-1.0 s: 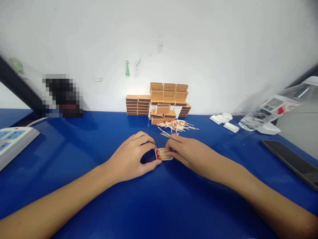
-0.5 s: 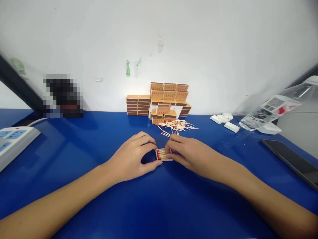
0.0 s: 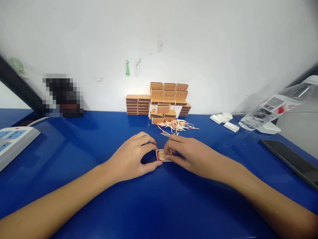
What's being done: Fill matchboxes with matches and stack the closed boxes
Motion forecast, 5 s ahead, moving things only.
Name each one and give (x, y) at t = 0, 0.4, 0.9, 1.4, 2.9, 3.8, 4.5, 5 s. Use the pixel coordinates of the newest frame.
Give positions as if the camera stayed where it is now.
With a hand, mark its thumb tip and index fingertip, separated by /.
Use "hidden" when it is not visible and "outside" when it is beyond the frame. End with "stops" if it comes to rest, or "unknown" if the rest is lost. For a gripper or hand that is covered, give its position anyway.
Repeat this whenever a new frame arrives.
right hand: (166, 156)/(168, 157) (165, 156)/(166, 158) (175, 133)/(178, 135) (167, 134)/(170, 137) (167, 147)/(168, 151) (165, 152)/(167, 155) (180, 135)/(175, 136) (177, 136)/(180, 140)

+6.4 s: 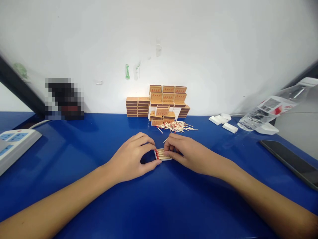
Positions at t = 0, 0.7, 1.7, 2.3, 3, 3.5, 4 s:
right hand: (165, 152)/(168, 154) (166, 152)/(166, 153) (163, 153)/(163, 154) (163, 152)/(165, 155) (175, 136)/(171, 135) (172, 136)/(171, 139) (165, 138)/(165, 141)

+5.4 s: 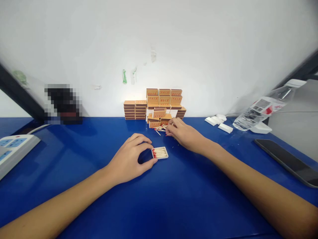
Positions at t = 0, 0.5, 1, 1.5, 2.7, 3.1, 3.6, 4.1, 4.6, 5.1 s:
right hand: (168, 131)/(167, 135) (158, 147)/(157, 152) (165, 131)/(167, 135) (163, 132)/(166, 136) (162, 148)/(163, 151) (161, 150)/(163, 152) (162, 148)/(164, 152) (163, 148)/(164, 151) (162, 146)/(163, 148) (175, 128)/(178, 130)

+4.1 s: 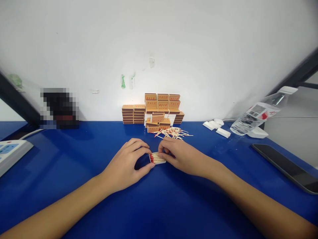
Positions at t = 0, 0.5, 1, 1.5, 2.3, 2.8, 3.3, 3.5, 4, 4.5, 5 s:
white matchbox tray: (158, 158) (158, 158) (157, 157) (156, 156) (155, 146) (155, 144) (153, 144) (152, 143) (149, 146) hidden hidden
orange matchbox sleeve: (180, 114) (180, 114) (180, 114) (180, 113) (169, 140) (167, 142) (164, 142) (161, 142) (158, 145) (156, 156) (157, 146)
left hand: (153, 163)/(153, 156) (153, 163)/(153, 156) (153, 163)/(153, 156) (153, 163)/(152, 155) (150, 155)/(150, 145) (150, 151)/(149, 143) (150, 151)/(149, 141) (149, 150)/(148, 140) (151, 154)/(151, 139) (156, 168)/(152, 150) (151, 155)/(152, 142)
right hand: (162, 153)/(163, 156) (161, 152)/(162, 153) (174, 132)/(178, 135) (180, 112)/(187, 115) (172, 137)/(179, 146) (171, 140)/(177, 150) (169, 143)/(170, 142) (170, 141)/(170, 139) (162, 163)/(161, 135) (157, 168)/(153, 142) (162, 160)/(157, 138)

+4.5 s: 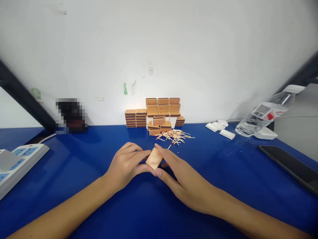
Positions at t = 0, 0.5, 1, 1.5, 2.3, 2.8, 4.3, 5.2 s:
orange matchbox sleeve: (155, 159) (157, 149) (138, 109) (139, 108) stops
orange matchbox sleeve: (180, 119) (180, 119) (180, 119) (180, 119) (180, 119) (191, 117) hidden hidden
left hand: (155, 170)/(152, 153) (151, 157)/(152, 145) (133, 112)/(133, 107) (138, 109)/(138, 105) (136, 147)/(137, 147) (139, 149)/(140, 149) (153, 173)/(151, 158) (149, 172)/(147, 164)
right hand: (156, 170)/(153, 145) (161, 162)/(157, 141) (168, 153)/(165, 148) (171, 151)/(167, 151) (186, 120)/(189, 124) (193, 116)/(196, 121) (159, 165)/(160, 165) (170, 139)/(171, 141)

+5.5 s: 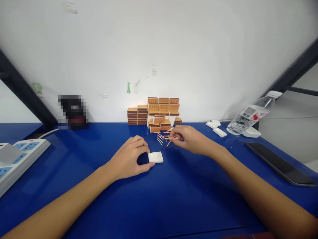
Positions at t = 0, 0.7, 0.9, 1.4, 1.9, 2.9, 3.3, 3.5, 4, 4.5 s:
small bunch of red-tipped matches: (168, 137) (158, 157) stops
right hand: (171, 139)/(173, 141) (164, 155)/(163, 154) (166, 156)/(167, 157) (164, 157)/(163, 160) (174, 145)/(174, 148) (169, 141)/(168, 142) (171, 145)/(173, 145) (170, 146)/(170, 143) (168, 144)/(169, 147) (167, 145)/(169, 148)

